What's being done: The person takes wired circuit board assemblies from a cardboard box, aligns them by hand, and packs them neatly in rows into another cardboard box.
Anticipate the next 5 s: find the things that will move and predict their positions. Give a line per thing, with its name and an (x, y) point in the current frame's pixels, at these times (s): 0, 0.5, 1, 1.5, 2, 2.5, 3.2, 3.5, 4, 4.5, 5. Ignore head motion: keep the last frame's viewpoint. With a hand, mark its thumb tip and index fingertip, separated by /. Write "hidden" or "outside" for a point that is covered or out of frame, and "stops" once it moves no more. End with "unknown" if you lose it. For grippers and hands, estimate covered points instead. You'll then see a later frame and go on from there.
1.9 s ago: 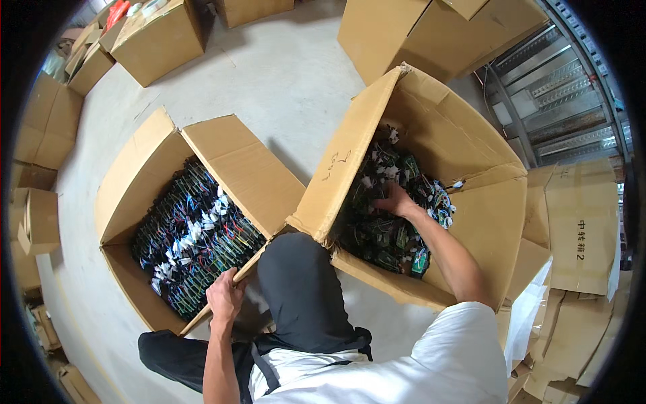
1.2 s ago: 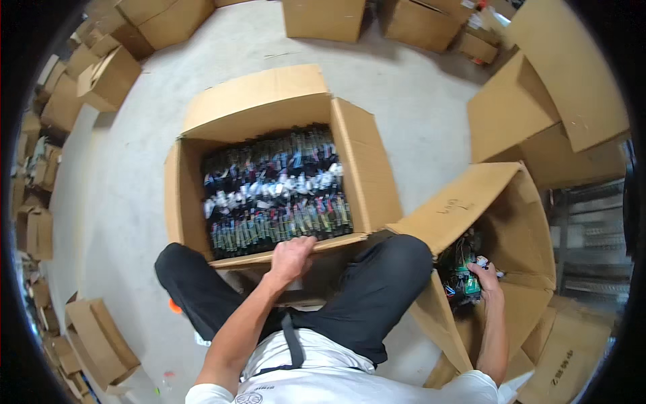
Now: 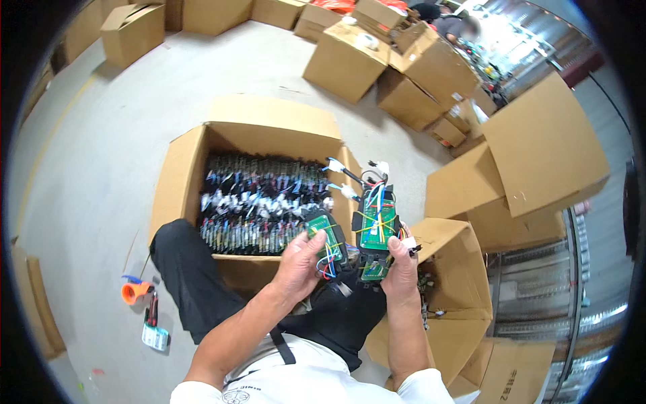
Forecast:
bunch of wired circuit boards: (371, 230) (320, 259) (244, 276) (279, 263) (245, 251) (274, 246) (189, 156) (189, 170) (174, 165) (160, 172) (253, 212)
wired green circuit board: hidden hidden hidden hidden hidden hidden hidden hidden hidden (259, 293) (292, 191)
left hand: (319, 231)/(332, 228) (329, 350)/(343, 328) (223, 270)/(256, 269) (254, 245)/(282, 242) (216, 234)/(252, 224) (269, 240)/(264, 219) (164, 140)/(197, 145) (170, 157)/(198, 156) (156, 158)/(183, 150) (142, 169)/(173, 163) (231, 193)/(269, 204)
right hand: (396, 241)/(389, 219) (355, 256)/(319, 243) (348, 246)/(340, 235) (296, 249)/(309, 234) (299, 288)/(292, 273) (282, 271)/(298, 229) (252, 298)/(259, 301) (236, 293)/(236, 286) (239, 303)/(239, 301) (259, 261)/(258, 264) (363, 201)/(332, 205)

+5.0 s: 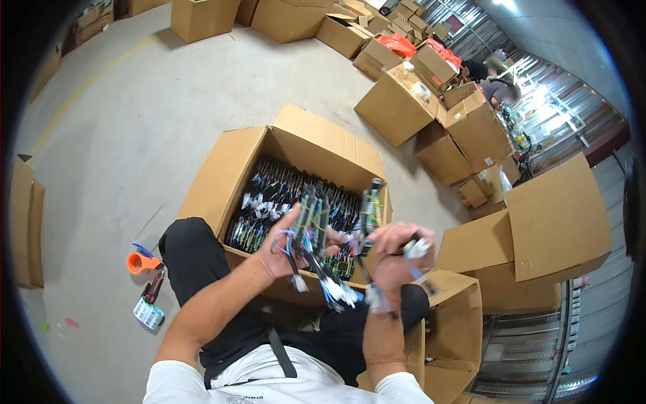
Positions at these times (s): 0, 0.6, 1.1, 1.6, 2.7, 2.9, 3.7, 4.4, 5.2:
bunch of wired circuit boards: (312, 224) (324, 224) (321, 237) (323, 252) (314, 267) (321, 270) (311, 273) (307, 281) (318, 270)
wired green circuit board: (369, 216) (346, 220) hidden hidden hidden hidden hidden hidden hidden
wired green circuit board: hidden hidden hidden hidden hidden hidden hidden (436, 346) (349, 273)
left hand: (294, 201)/(330, 221) (304, 208)/(326, 212) (300, 215)/(330, 221) (309, 228)/(334, 234) (309, 262)/(322, 261) (317, 258)/(330, 261) (293, 249)/(329, 261) (285, 253)/(322, 267) (282, 243)/(322, 243)
right hand: (426, 238)/(399, 236) (358, 228)/(354, 210) (319, 256)/(345, 233) (362, 310)/(387, 280) (399, 342)/(400, 341) (383, 346)/(384, 342) (388, 348)/(387, 340) (432, 351)/(435, 346) (360, 289)/(356, 260)

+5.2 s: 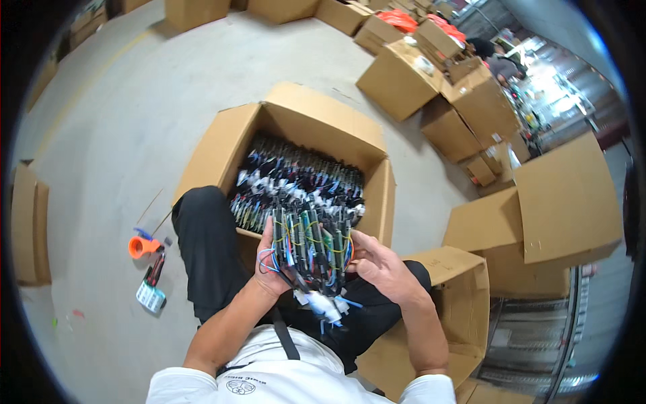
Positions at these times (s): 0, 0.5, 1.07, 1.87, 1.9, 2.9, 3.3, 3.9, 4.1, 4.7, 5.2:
bunch of wired circuit boards: (308, 244) (302, 256) (309, 262) (297, 260) (297, 260) (258, 170) (248, 175) (256, 174) (255, 173) (268, 169) hidden
wired green circuit board: (341, 247) (353, 243) (344, 262) hidden hidden hidden hidden hidden hidden hidden hidden
left hand: (271, 217)/(313, 216) (265, 230)/(297, 230) (272, 235)/(302, 239) (267, 240)/(270, 256) (268, 240)/(270, 257) (248, 178)/(242, 167) (242, 179)/(235, 170) (251, 182)/(241, 172) (251, 186)/(249, 171) (268, 190)/(268, 180) (310, 239)/(297, 246)
right hand: (351, 263)/(349, 233) (356, 259)/(356, 245) (324, 278)/(337, 259) (303, 273)/(319, 257) (303, 273)/(318, 258) (270, 179)/(270, 180) (258, 182)/(264, 187) (259, 184)/(271, 186) (256, 188)/(272, 181) (280, 171)/(282, 164) (481, 268)/(473, 264)

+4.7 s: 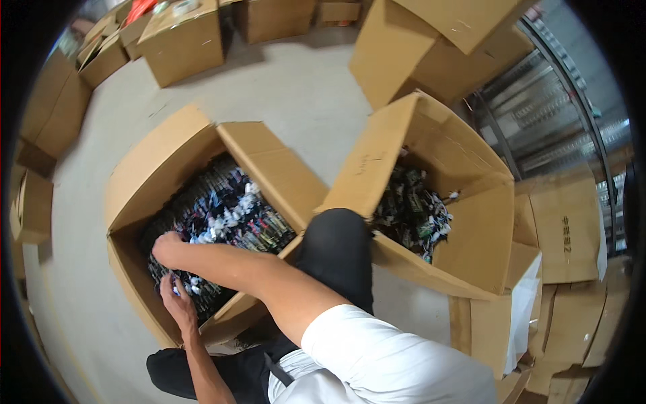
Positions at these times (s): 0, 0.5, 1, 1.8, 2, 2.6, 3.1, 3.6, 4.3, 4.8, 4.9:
bunch of wired circuit boards: hidden hidden hidden hidden hidden (414, 238) (454, 197) (361, 219) (210, 301) (230, 303) (238, 308)
left hand: (181, 276)/(174, 269) (240, 272)/(241, 284) (233, 274)/(235, 288) (235, 273)/(236, 283) (236, 273)/(237, 284) (240, 270)/(241, 282) (238, 265)/(242, 271) (309, 284)/(343, 273) (186, 310)/(208, 267) (215, 326)/(218, 280) (214, 347)/(217, 285)
right hand: (171, 252)/(168, 243) (417, 125)/(403, 125) (423, 238)/(435, 235) (381, 223)/(371, 211) (381, 225)/(373, 217) (433, 223)/(432, 216) (494, 172)/(495, 165) (495, 126)/(493, 109) (285, 344)/(282, 345) (263, 329)/(261, 283) (261, 327)/(258, 289)

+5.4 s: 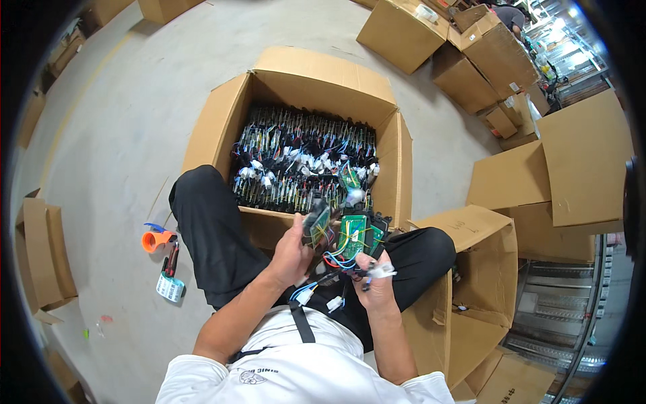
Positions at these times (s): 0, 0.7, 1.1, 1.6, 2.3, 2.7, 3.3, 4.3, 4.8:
bunch of wired circuit boards: (348, 232) (349, 236) (350, 233) (342, 232) (371, 227) (342, 230) (328, 232) (275, 188) (270, 195)
left hand: (301, 214)/(327, 212) (317, 223)/(331, 241) (327, 242)/(325, 232) (306, 234)/(306, 227) (283, 205)/(296, 211) (312, 218)/(326, 220) (316, 234)/(337, 214) (246, 179)/(284, 179) (241, 187)/(283, 186)
right hand: (358, 256)/(354, 236) (341, 259)/(352, 230) (346, 256)/(348, 230) (349, 251)/(346, 228) (361, 253)/(378, 221) (330, 253)/(350, 223) (306, 264)/(351, 210) (316, 218)/(331, 186) (341, 183)/(352, 168)

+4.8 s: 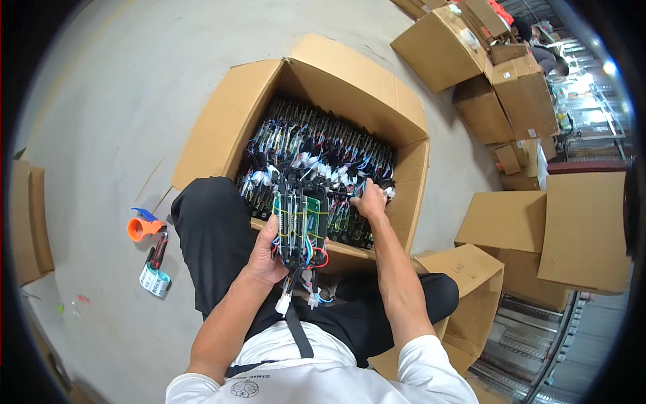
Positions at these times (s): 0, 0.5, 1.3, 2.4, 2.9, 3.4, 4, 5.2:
bunch of wired circuit boards: (300, 222) (264, 206) (338, 262) (284, 241) (345, 269) (332, 267) (336, 269) (340, 269)
wired green circuit board: (361, 192) (400, 218) (374, 257) hidden hidden hidden hidden hidden
wired green circuit board: hidden hidden hidden hidden hidden hidden (471, 311) (378, 276)
left hand: (269, 211)/(313, 211) (223, 198)/(282, 186) (302, 238)/(339, 243) (252, 236)/(286, 224) (349, 265)/(364, 259) (337, 254)/(349, 252) (335, 261)/(356, 259) (293, 251)/(323, 243)
right hand: (356, 199)/(370, 186) (393, 216)/(402, 206) (366, 295)/(361, 286) (339, 309)/(363, 282) (480, 301)/(485, 294) (420, 269)/(427, 273) (473, 315)/(473, 307) (382, 310)/(381, 273)

